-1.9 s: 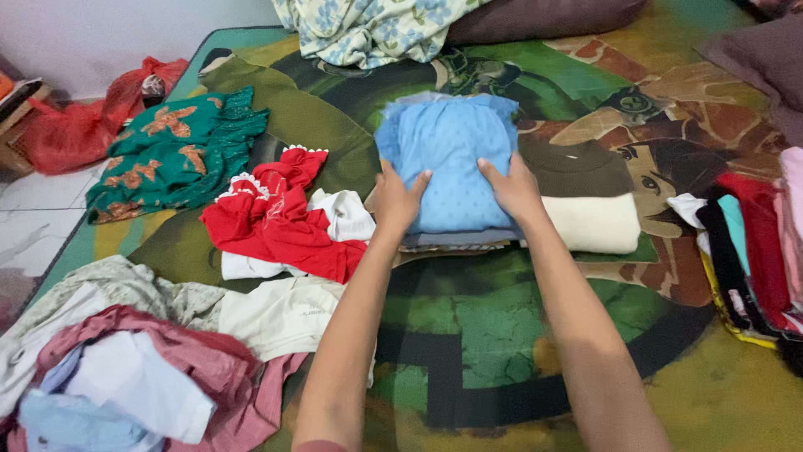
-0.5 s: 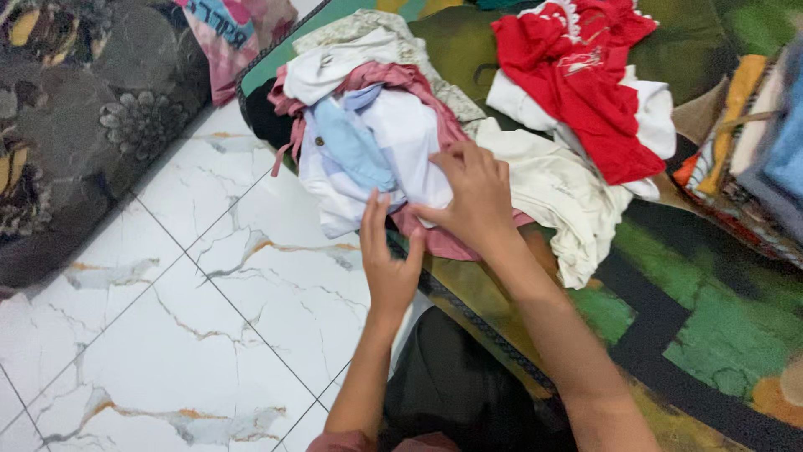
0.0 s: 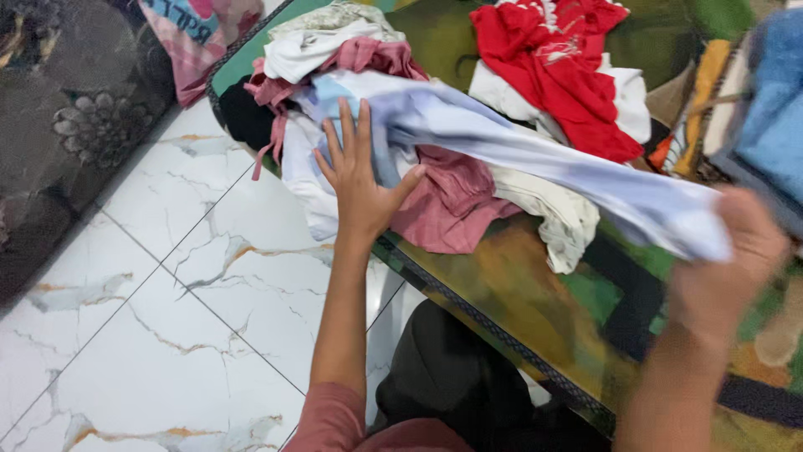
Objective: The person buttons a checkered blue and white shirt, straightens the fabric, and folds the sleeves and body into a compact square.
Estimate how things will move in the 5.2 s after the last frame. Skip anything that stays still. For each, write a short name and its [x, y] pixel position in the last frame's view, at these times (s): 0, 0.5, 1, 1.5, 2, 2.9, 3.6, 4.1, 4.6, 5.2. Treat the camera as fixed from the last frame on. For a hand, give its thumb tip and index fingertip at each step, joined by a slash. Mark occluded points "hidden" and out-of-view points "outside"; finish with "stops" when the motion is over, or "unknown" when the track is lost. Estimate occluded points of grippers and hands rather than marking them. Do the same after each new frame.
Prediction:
blue and white checkered shirt: [445, 138] [512, 208] [638, 331] outside outside [678, 368] [716, 372] [677, 355] [737, 399] [606, 391]
left hand: [430, 176]/[368, 106] [524, 272]/[518, 264] [593, 361]/[581, 317] [596, 432]/[608, 382] outside [615, 293]/[614, 288] [578, 359]/[579, 347] [549, 274]/[552, 253] [526, 313]/[523, 288] [524, 388]/[532, 372]
right hand: [712, 208]/[698, 218] outside [688, 344]/[681, 335] outside outside [720, 380]/[730, 393] [677, 432]/[716, 445] outside outside [723, 437]/[728, 412]

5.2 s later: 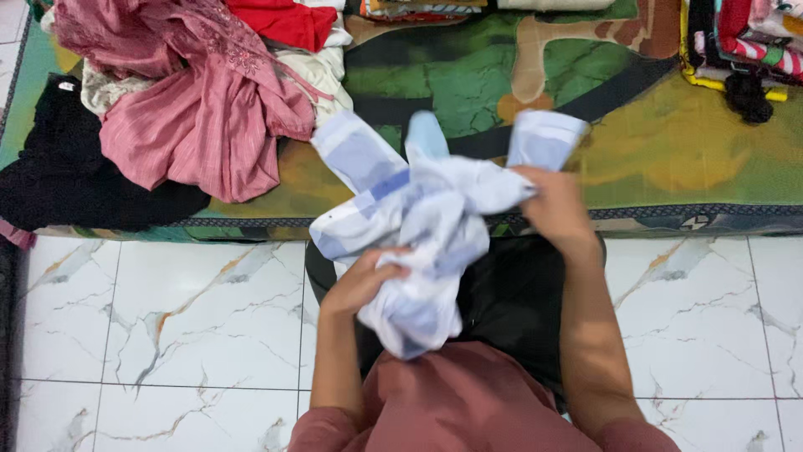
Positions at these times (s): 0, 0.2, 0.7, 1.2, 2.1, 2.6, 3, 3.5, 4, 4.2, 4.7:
blue and white checkered shirt: [427, 226] [448, 251] [435, 265] [472, 254] [464, 246] [470, 242] [444, 247] [431, 246] [444, 236] [443, 243] [434, 243]
left hand: [398, 270]/[404, 252] [388, 296]/[401, 293] [388, 247]/[398, 241] [428, 218]/[429, 189] [438, 251]/[412, 184] [413, 228]/[403, 189] [401, 190]/[423, 192] [354, 186]/[361, 177] [405, 242]/[413, 232] [400, 235]/[416, 224] [451, 258]/[432, 246]
right hand: [523, 186]/[513, 167] [566, 138]/[581, 115] [494, 273]/[480, 249] [500, 237]/[497, 194] [519, 197]/[509, 204] [563, 190]/[550, 199] [455, 247]/[466, 224] [426, 243]/[430, 234] [503, 207]/[493, 227] [503, 212]/[484, 216] [459, 228]/[455, 229]

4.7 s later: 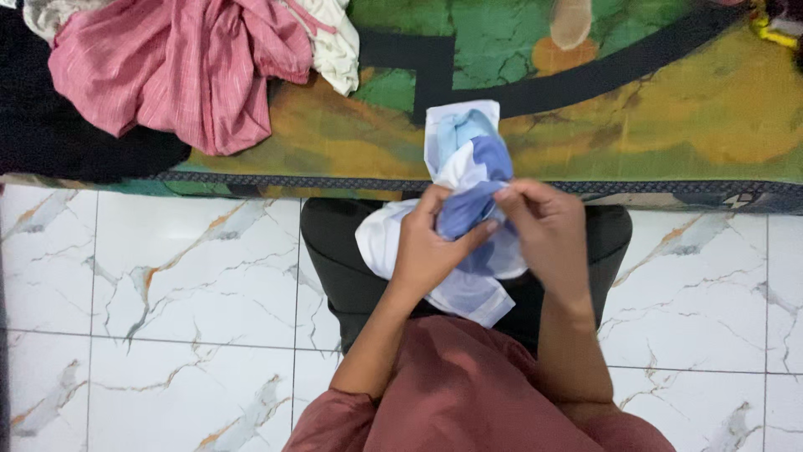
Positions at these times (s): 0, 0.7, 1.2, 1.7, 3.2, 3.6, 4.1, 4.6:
blue and white checkered shirt: [464, 207] [466, 214] [470, 226] [468, 221] [456, 214] [461, 219] stops
left hand: [483, 227]/[461, 210] [446, 211]/[454, 196] [443, 204]/[464, 200] [420, 202]/[447, 202] [480, 233]/[469, 208] [455, 230]/[459, 205] [450, 206]/[472, 211] [443, 209]/[461, 223]
right hand: [497, 193]/[491, 193] [505, 196]/[498, 190] [506, 186]/[487, 175] [497, 232]/[500, 221] [513, 213]/[512, 212] [524, 199]/[505, 205] [487, 225]/[494, 224] [518, 208]/[528, 201]

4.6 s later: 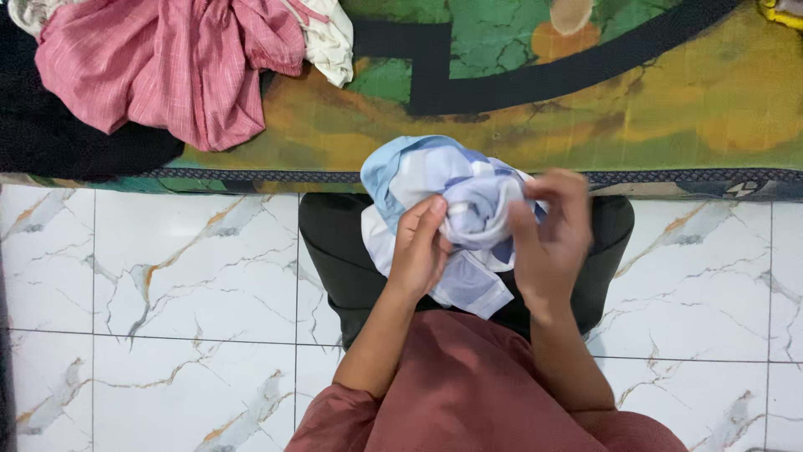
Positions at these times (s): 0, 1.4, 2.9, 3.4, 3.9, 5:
blue and white checkered shirt: [458, 211] [474, 223] [475, 231] [471, 222] [469, 237] [477, 234]
left hand: [438, 202]/[456, 216] [460, 212]/[474, 204] [441, 199]/[447, 174] [482, 245]/[474, 226] [471, 227]/[465, 197] [421, 194]/[424, 201]
right hand: [513, 200]/[524, 193] [517, 216]/[523, 213] [610, 187]/[606, 188] [517, 215]/[529, 212] [527, 188]/[511, 195] [635, 177]/[622, 178]

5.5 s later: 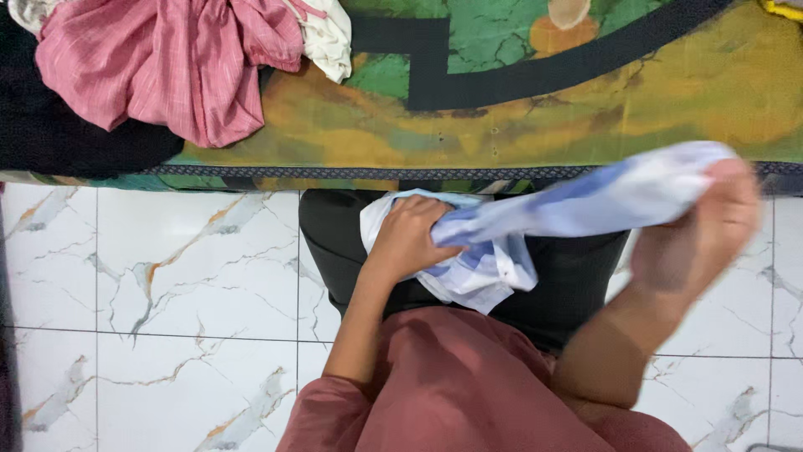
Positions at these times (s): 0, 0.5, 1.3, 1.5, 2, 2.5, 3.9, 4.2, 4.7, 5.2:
blue and white checkered shirt: [489, 236] [508, 198] [501, 217] [504, 210] [500, 210] [491, 235] [504, 212] [495, 209] [506, 223] [503, 205]
left hand: [461, 248]/[450, 214] [475, 229]/[458, 180] [407, 224]/[386, 184] [343, 177]/[342, 173] [410, 185]/[428, 172] [368, 221]/[433, 189] [442, 171]/[457, 183] [467, 209]/[464, 176] [421, 206]/[407, 184] [451, 193]/[471, 186]
right hand: [717, 174]/[700, 178] [536, 181]/[548, 174] [525, 206]/[514, 188] [598, 180]/[582, 174] [575, 207]/[568, 183] [492, 208]/[514, 132] [506, 212]/[520, 191] [496, 209]/[500, 203] [594, 182]/[587, 180] [549, 188]/[539, 190]

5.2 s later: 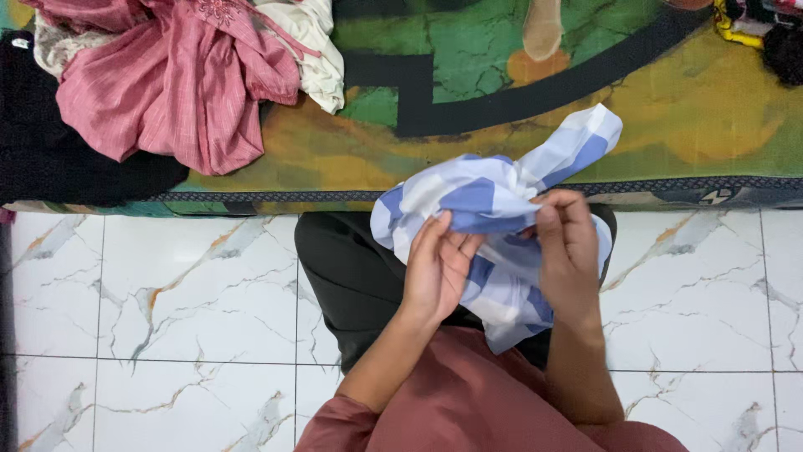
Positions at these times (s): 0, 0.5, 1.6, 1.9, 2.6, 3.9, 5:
blue and white checkered shirt: [496, 226] [484, 233] [489, 231] [483, 232] [487, 237] [510, 245] [481, 240]
left hand: [446, 215]/[465, 208] [450, 213]/[466, 218] [459, 221]/[466, 210] [442, 220]/[464, 219] [444, 228]/[432, 196] [414, 228]/[417, 216] [446, 227]/[452, 209]
right hand: [537, 210]/[529, 211] [485, 223]/[496, 207] [516, 194]/[490, 195] [498, 193]/[479, 205] [493, 232]/[496, 224] [623, 185]/[626, 173] [504, 217]/[492, 220]

